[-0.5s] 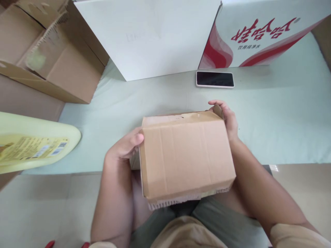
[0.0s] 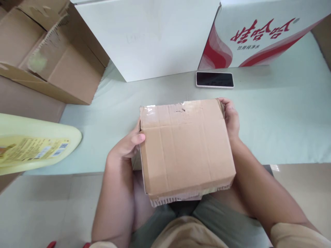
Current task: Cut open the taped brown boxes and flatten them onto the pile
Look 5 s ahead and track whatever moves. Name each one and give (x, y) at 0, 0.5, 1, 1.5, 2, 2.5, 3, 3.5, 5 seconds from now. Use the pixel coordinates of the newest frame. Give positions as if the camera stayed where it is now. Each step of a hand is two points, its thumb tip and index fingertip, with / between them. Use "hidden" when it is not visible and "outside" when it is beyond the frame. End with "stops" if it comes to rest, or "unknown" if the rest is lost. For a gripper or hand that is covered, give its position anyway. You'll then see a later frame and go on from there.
taped brown cardboard box: (187, 152) (162, 114) (167, 119) (154, 112) (162, 125) (155, 118) (158, 115) (166, 120) outside
left hand: (144, 135)/(148, 121) (108, 108)/(112, 120) (116, 106)/(125, 111) (103, 110)/(126, 104) (108, 116)/(133, 111) (110, 119)/(113, 101) (127, 128)/(117, 102) (120, 118)/(119, 111) (142, 111)/(139, 112)
right hand: (224, 105)/(214, 103) (203, 116)/(206, 103) (201, 114)/(206, 105) (177, 137)/(178, 127) unknown

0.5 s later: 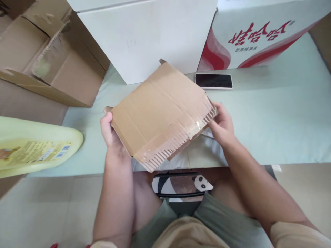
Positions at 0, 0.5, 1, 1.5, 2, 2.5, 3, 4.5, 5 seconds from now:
taped brown cardboard box: (161, 116) (166, 121) (154, 114) (162, 126) (155, 120) (158, 117) (165, 122) outside (328, 44)
left hand: (110, 111)/(113, 122) (116, 109)/(126, 113) (105, 113)/(126, 106) (109, 118)/(134, 113) (111, 122)/(114, 104) (127, 131)/(118, 105) (121, 120)/(120, 113) (142, 113)/(139, 114) (149, 114)/(148, 116)
right hand: (203, 117)/(205, 105) (200, 115)/(206, 106) (177, 138)/(178, 128) unknown

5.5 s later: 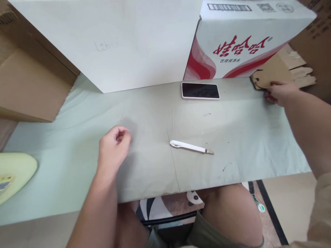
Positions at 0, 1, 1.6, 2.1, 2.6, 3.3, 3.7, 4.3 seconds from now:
taped brown cardboard box: (282, 70) (280, 64) stops
taped brown cardboard box: (30, 79) (30, 79) (30, 79) (8, 81) (147, 135) (141, 142) (150, 141) (149, 140)
left hand: (129, 134)/(129, 137) (119, 131)/(119, 132) (47, 143)/(38, 144) outside outside/(21, 135) (69, 134)/(75, 122) (95, 130)/(102, 121) (100, 132)/(108, 123)

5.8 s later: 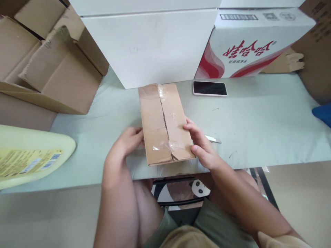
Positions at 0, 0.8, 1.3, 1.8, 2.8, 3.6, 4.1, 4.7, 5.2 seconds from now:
taped brown cardboard box: (165, 124) (156, 134) (167, 128) (170, 128) (171, 129) (170, 129) (170, 129) (171, 128) (168, 129)
white utility knife: (211, 139) (195, 134) (261, 118) (262, 195) (223, 210) (244, 181) (247, 180) (210, 137) (202, 127)
left hand: (149, 125)/(147, 127) (143, 136)/(155, 129) (161, 136)/(166, 125) (172, 144)/(172, 126) (171, 144)/(172, 127) (171, 144)/(172, 127) (172, 144)/(172, 127) (172, 146)/(173, 127) (157, 135)/(163, 127)
right hand: (192, 149)/(182, 128) (191, 134)/(189, 128) (252, 126)/(248, 115) (234, 210)/(228, 196) (197, 227)/(206, 210) (215, 182)/(221, 182) (216, 179)/(223, 184) unknown

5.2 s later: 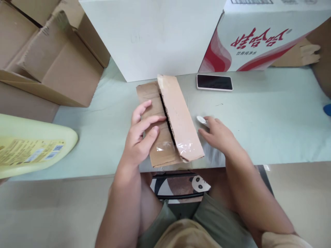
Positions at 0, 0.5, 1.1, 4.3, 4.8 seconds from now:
taped brown cardboard box: (170, 123) (152, 106) (167, 104) hidden (179, 141)
white utility knife: (205, 123) (217, 129) stops
left hand: (159, 129)/(164, 120) (133, 112)/(131, 111) unknown
right hand: (200, 128)/(201, 120) (192, 128)/(188, 125) (196, 129)/(203, 100) unknown

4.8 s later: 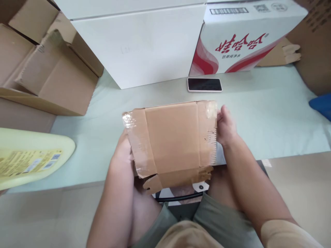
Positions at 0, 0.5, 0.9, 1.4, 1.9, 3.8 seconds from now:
taped brown cardboard box: (172, 143) (177, 144) (177, 145) (175, 142) (174, 142) (148, 103)
right hand: (216, 107)/(204, 117) (202, 111)/(202, 115) (212, 105)/(211, 110) (211, 108)/(213, 106) (209, 107)/(211, 108) (184, 126)/(184, 131)

